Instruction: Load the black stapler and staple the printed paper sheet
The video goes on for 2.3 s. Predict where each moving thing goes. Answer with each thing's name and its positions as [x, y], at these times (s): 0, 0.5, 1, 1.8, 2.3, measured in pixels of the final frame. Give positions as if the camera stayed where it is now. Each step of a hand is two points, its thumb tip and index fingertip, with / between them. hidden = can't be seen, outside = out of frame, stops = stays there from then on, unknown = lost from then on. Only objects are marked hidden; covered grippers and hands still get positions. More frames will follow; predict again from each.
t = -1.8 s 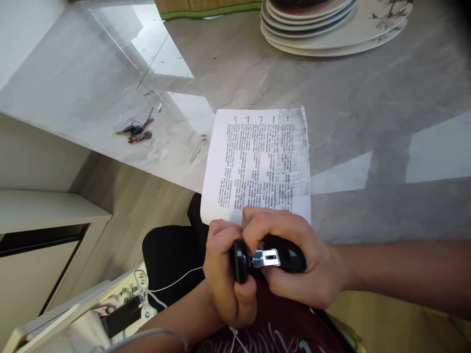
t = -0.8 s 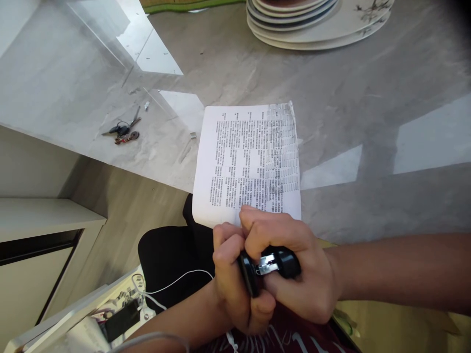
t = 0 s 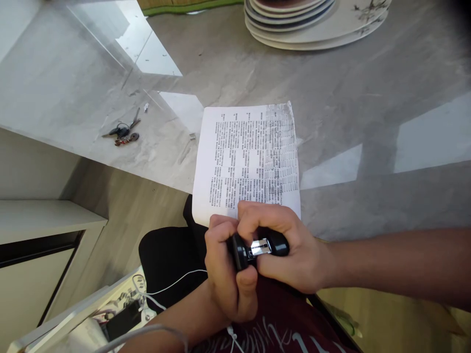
black stapler: [259, 248] [251, 244] [247, 238] stops
bunch of keys: [124, 132] [124, 132] [122, 134] [129, 119] hidden
left hand: [254, 273]/[247, 232] [134, 172]/[137, 168] [117, 122]/[120, 116] [120, 96]/[113, 93] [172, 193]/[185, 196]
right hand: [256, 259]/[261, 258] [257, 250]/[257, 242] [253, 247]/[254, 239] [254, 246]/[255, 242] [252, 246]/[253, 243]

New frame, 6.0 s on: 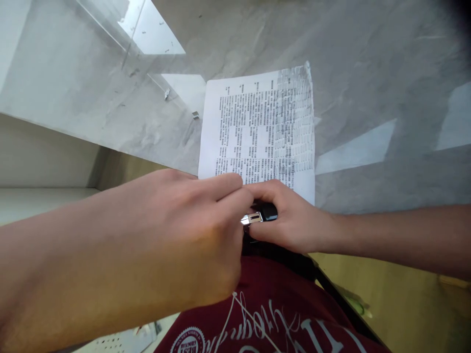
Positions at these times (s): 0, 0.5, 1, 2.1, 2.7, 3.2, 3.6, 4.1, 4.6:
black stapler: [256, 216] [253, 217] [254, 217] [253, 227] [255, 225] [251, 227] [239, 217] [239, 226] [237, 238]
left hand: [228, 209]/[221, 213] [178, 163]/[174, 170] [176, 121]/[164, 106] [239, 234]/[234, 208] [240, 235]/[233, 209] [235, 237]/[228, 217] [226, 227]/[216, 211] [227, 235]/[213, 226] [227, 244]/[224, 236]
right hand: [252, 223]/[253, 222] [255, 224]/[254, 224] [256, 223]/[256, 220] [257, 233]/[250, 232] [256, 230]/[246, 225] [255, 245]/[240, 224] [237, 231]/[236, 206] [242, 237]/[237, 205] [239, 245]/[231, 228]

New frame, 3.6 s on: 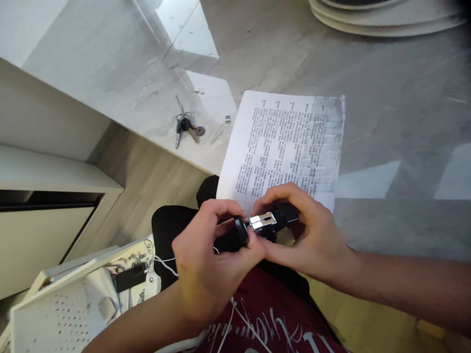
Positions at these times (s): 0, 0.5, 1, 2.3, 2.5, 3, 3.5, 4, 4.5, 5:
black stapler: [263, 223] [261, 232] [258, 242] [254, 246] [254, 243] [258, 251] [269, 253] [244, 221] [266, 144] [267, 133]
left hand: [247, 230]/[245, 213] [248, 238]/[241, 226] [248, 246]/[252, 238] [242, 247]/[250, 239] [242, 246]/[250, 238] [242, 251]/[255, 245] [251, 269]/[264, 252] [226, 231]/[217, 199] [226, 133]/[217, 113] [233, 121]/[229, 89]
right hand: [256, 236]/[263, 212] [256, 242]/[258, 211] [255, 250]/[251, 232] [257, 251]/[251, 246] [256, 251]/[249, 243] [257, 258]/[252, 247] [264, 264]/[261, 239] [268, 239]/[252, 200] [331, 140]/[256, 169] [319, 147]/[265, 132]

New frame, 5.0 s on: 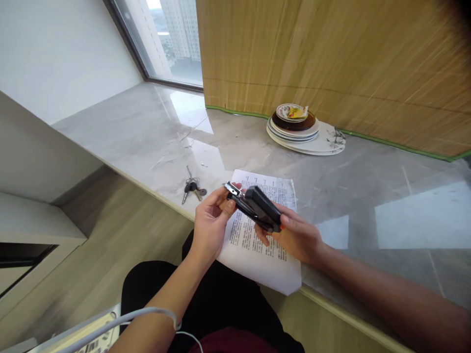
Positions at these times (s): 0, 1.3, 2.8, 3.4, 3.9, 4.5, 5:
black stapler: [255, 207] [273, 229] [268, 219] [273, 231] [272, 226] [272, 218] [283, 192]
left hand: [238, 200]/[235, 183] [236, 205]/[233, 197] [243, 202]/[232, 186] [232, 198]/[224, 187] [230, 199]/[215, 196] [220, 193]/[214, 187] [199, 195]/[199, 183]
right hand: [281, 218]/[253, 204] [294, 247]/[272, 214] [300, 234]/[264, 215] [312, 255]/[266, 219] [312, 246]/[265, 218] [304, 224]/[264, 212] [299, 188]/[278, 186]

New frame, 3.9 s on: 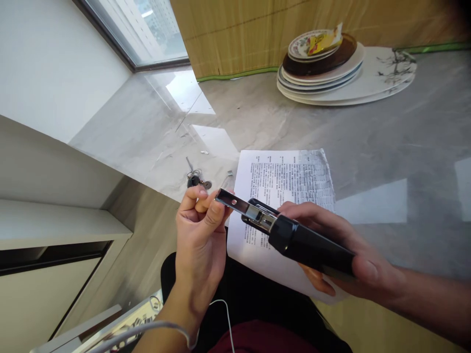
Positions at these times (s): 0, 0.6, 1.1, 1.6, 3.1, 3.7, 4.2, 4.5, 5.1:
black stapler: [296, 236] [295, 223] [309, 172] [395, 98] [357, 139] [357, 158] [354, 148] [341, 159] [393, 189]
printed paper sheet: [284, 214] [284, 214] [284, 214] [284, 214] [284, 214] [284, 214] [284, 214] [284, 214] [288, 187]
left hand: [224, 201]/[206, 197] [213, 191]/[204, 185] [201, 190]/[199, 176] [264, 201]/[269, 180] [301, 103]/[312, 108] [329, 156]/[336, 135] [337, 158]/[335, 138] [342, 156]/[339, 140] [320, 174]/[326, 156]
right hand: [381, 275]/[283, 217] [357, 229]/[282, 208] [338, 162]/[300, 165] outside/[370, 97] [404, 134]/[354, 140] [395, 148]/[346, 147] [380, 156]/[348, 143] [344, 174]/[338, 142] [413, 198]/[372, 180]

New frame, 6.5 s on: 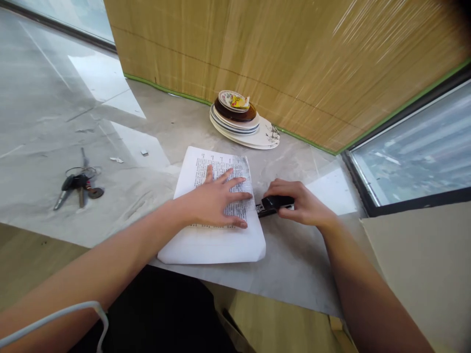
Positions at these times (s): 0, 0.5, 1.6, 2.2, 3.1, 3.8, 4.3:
black stapler: [274, 205] [263, 207] [251, 209] [251, 210] [251, 211] [253, 213] [255, 230]
left hand: [248, 231]/[254, 202] [253, 232]/[258, 199] [255, 227]/[257, 194] [250, 222]/[252, 185] [255, 227]/[251, 184] [256, 228]/[249, 183] [245, 210]/[249, 184]
right hand: [279, 210]/[265, 205] [260, 199]/[256, 208] [252, 194]/[258, 210] [245, 199]/[246, 200] [250, 197]/[257, 213] [253, 200]/[258, 215] [248, 199]/[256, 218]

